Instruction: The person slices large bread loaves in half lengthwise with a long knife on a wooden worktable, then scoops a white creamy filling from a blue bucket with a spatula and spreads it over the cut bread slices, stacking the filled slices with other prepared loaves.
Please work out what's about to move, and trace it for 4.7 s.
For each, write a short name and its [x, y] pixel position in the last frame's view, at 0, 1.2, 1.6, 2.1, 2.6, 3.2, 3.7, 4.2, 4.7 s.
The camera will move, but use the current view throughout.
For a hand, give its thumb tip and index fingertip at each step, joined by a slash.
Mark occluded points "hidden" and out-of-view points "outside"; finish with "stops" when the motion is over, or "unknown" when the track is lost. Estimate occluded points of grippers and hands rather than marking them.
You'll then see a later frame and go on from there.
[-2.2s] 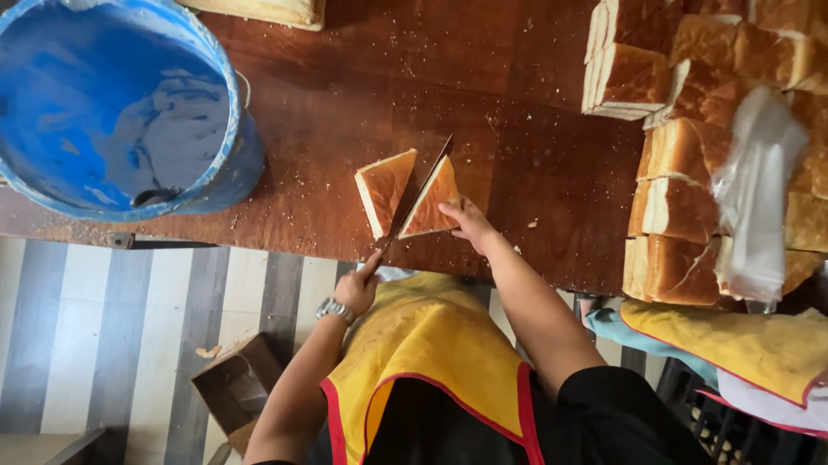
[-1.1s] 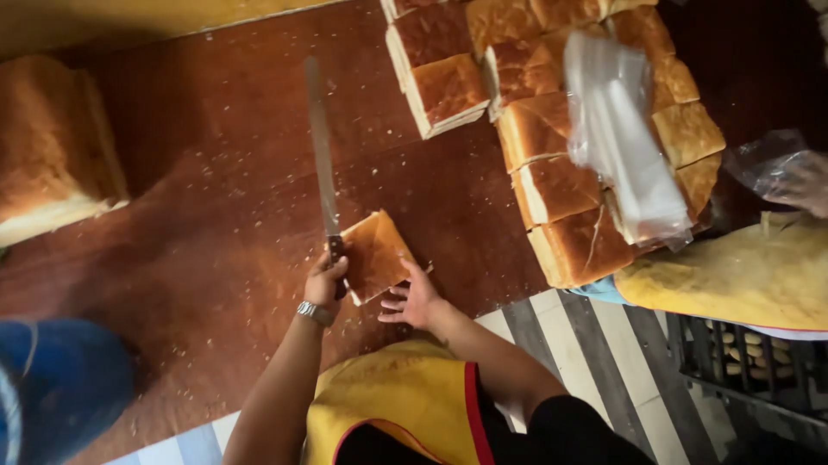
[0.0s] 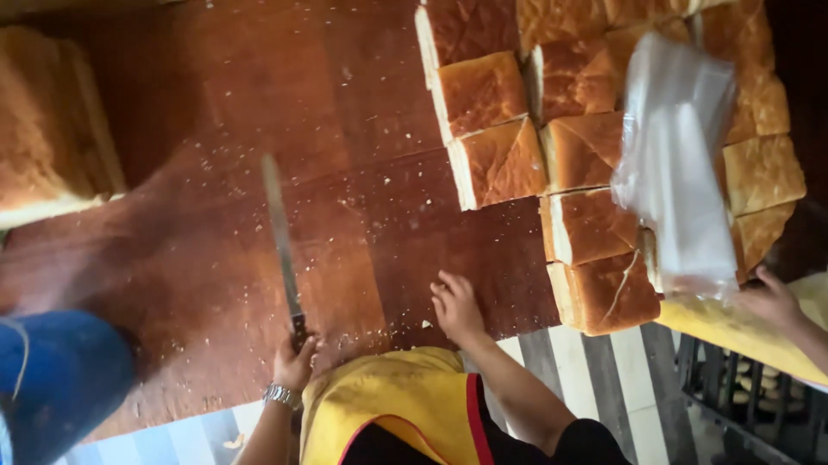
long bread knife with dark handle: [285, 258] [166, 319] stops
large bread sheet with brown top crust: [45, 119] [45, 119] [45, 119] outside outside [220, 223] [308, 276] [299, 292] [212, 166]
large pale rectangular bread sheet: hidden hidden hidden outside outside [235, 317] [287, 310] [283, 316] [246, 342]
left hand: [318, 336]/[319, 330] [86, 464]/[88, 452] [193, 383]/[164, 358] [154, 351]/[120, 333] [169, 346]/[137, 335] [198, 347]/[174, 337] [203, 360]/[189, 349] [223, 377]/[209, 373] [152, 308]/[143, 278]
right hand: [435, 297]/[436, 287] [295, 351]/[296, 335] [123, 278]/[116, 266] [27, 134]/[52, 137] outside [270, 291]/[269, 271] [380, 312]/[389, 282] [379, 326]/[392, 308] [348, 262]/[366, 233]

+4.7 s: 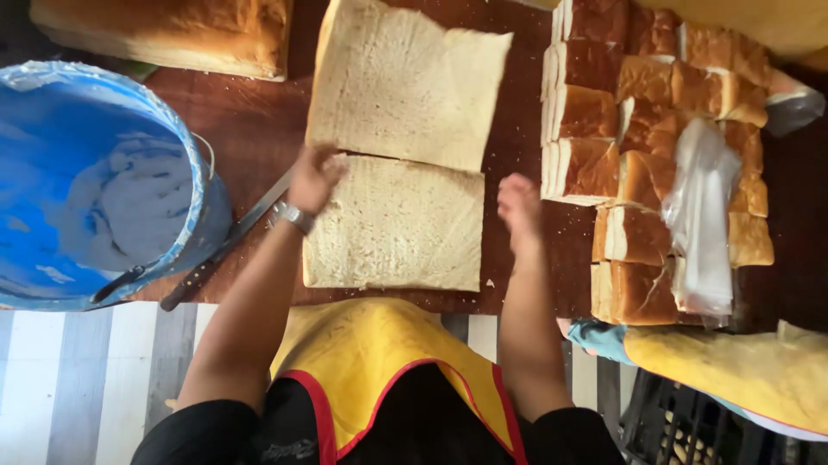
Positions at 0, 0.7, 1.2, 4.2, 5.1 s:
large bread sheet with brown top crust: [408, 85] [390, 64] [384, 56] [410, 31] [410, 31]
large pale rectangular bread sheet: [395, 225] [389, 223] [404, 207] stops
left hand: [347, 164]/[334, 144] [333, 272]/[342, 233] [350, 95]/[343, 80] unknown
right hand: [501, 185]/[510, 172] [440, 259]/[452, 232] [442, 171]/[468, 158] [439, 151]/[457, 154] [463, 180]/[495, 156]

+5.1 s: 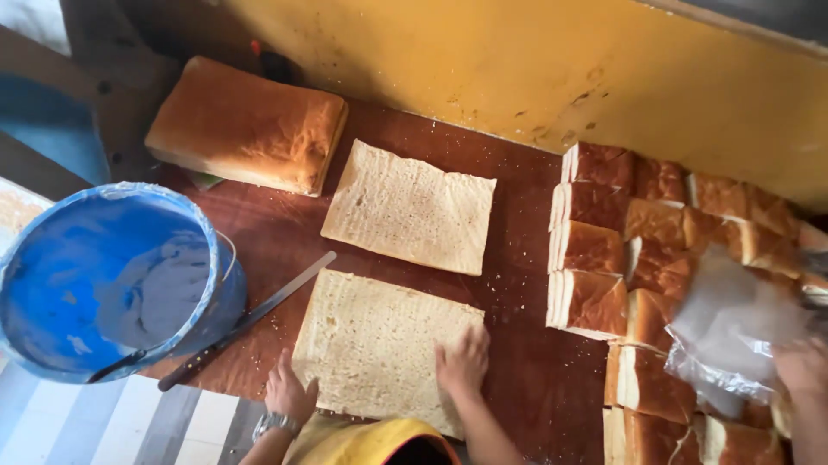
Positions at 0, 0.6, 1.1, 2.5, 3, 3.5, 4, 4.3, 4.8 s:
large pale rectangular bread sheet: [386, 349] [389, 340] [391, 323] stops
blue plastic bucket: [114, 283] [114, 283] [114, 283] [79, 323] [92, 323] [85, 323] [99, 278] [82, 259] [82, 259]
metal spatula with black handle: [123, 363] [123, 363] hidden [74, 337] [120, 340] [163, 343] [75, 344] [169, 341] [312, 347]
left hand: [320, 380]/[288, 349] [313, 351]/[300, 336] [127, 363]/[116, 335] [47, 364]/[51, 370] [61, 400]/[72, 402] [121, 398]/[136, 395] [7, 454]/[18, 423] [67, 447]/[90, 407] [265, 376]/[283, 355]
right hand: [439, 342]/[473, 321] [450, 388]/[457, 380] [425, 358]/[431, 344] [125, 334]/[120, 314] [140, 317]/[137, 297] [138, 315]/[138, 299] [166, 292]/[164, 271] [231, 355]/[237, 348] [347, 389]/[345, 396]

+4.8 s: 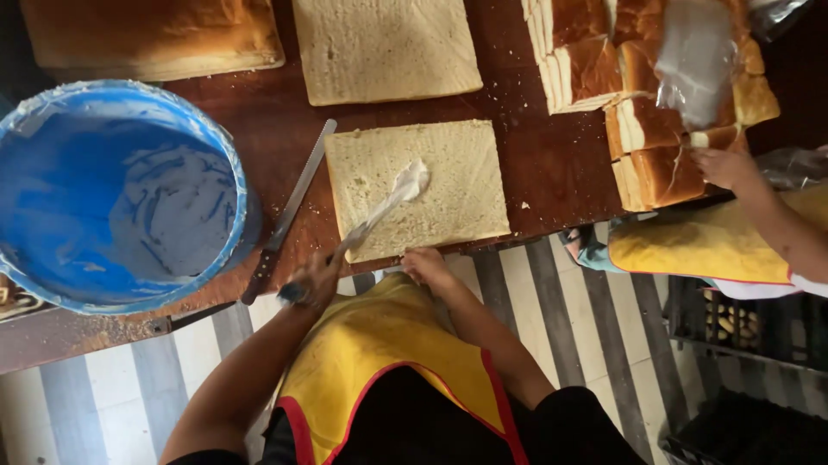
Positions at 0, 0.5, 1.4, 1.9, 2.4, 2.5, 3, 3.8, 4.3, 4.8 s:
blue plastic bucket: [119, 198] [119, 198] [140, 208] [103, 291] [81, 327] [76, 326] [73, 250] [97, 183] [97, 183] [132, 230]
metal spatula with black handle: [362, 230] [366, 227] [97, 319] [156, 308] [203, 299] [206, 292] [182, 276] [349, 229] [185, 334] [49, 305]
left hand: [334, 267]/[341, 245] [310, 292]/[316, 284] [68, 448]/[70, 421] [145, 376]/[147, 376] [215, 351]/[218, 349] [220, 341]/[224, 337] [205, 377]/[199, 354] [316, 279]/[322, 260] [156, 420]/[158, 382] [42, 418]/[30, 382]
right hand: [403, 258]/[404, 264] [410, 248]/[413, 244] [255, 196]/[250, 182] [252, 250]/[224, 228] [242, 254]/[209, 234] [242, 252]/[208, 230] [241, 208]/[226, 185] [390, 280]/[391, 273] [328, 170]/[320, 167] [246, 204]/[233, 180]

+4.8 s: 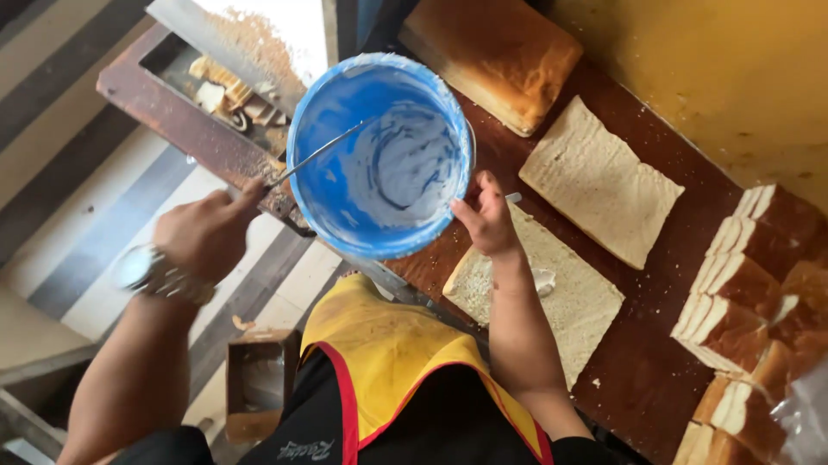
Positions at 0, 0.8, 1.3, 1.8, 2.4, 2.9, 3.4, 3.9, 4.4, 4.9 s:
blue plastic bucket: [380, 156] [362, 194] [386, 171] [361, 114] stops
metal spatula with black handle: [314, 156] [358, 236] [385, 208] [439, 206] [436, 275] [491, 260] [552, 292] [579, 313] [571, 286] [610, 312]
left hand: [248, 211]/[260, 186] [331, 267]/[329, 268] [352, 263]/[354, 249] [366, 274]/[378, 244] [360, 279]/[382, 270] [447, 288]/[454, 276] [526, 331]/[524, 319] [541, 344]/[542, 330] [552, 331]/[550, 315] [578, 347]/[580, 332]
right hand: [453, 202]/[459, 182] [436, 223]/[433, 202] [449, 218]/[446, 192] [425, 232]/[425, 216] [473, 339]/[478, 340] [545, 348]/[577, 349] [577, 375]/[606, 353] [599, 377]/[644, 377] stops

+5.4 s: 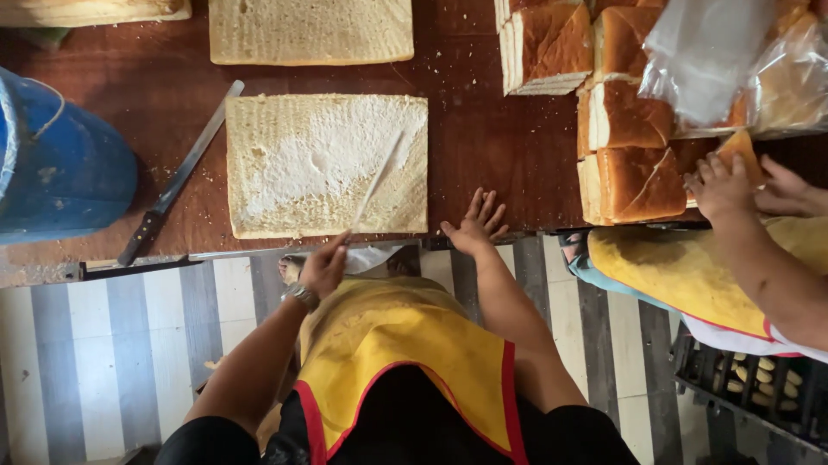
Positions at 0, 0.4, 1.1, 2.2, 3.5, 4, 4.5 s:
blue plastic bucket: [58, 158] [58, 158] [58, 158] [58, 158] hidden [128, 143] [60, 245]
metal spatula with black handle: [374, 187] [366, 195] [371, 252] [265, 236] hidden hidden outside
left hand: [346, 249]/[351, 232] [341, 247]/[343, 234] [324, 288]/[333, 274] [243, 295]/[243, 276] [105, 300]/[102, 275] unknown
right hand: [441, 224]/[483, 186] [441, 224]/[482, 186] [453, 228]/[475, 185] [448, 227]/[472, 184] [348, 228]/[361, 213] [91, 206]/[102, 200] [21, 260]/[16, 228]

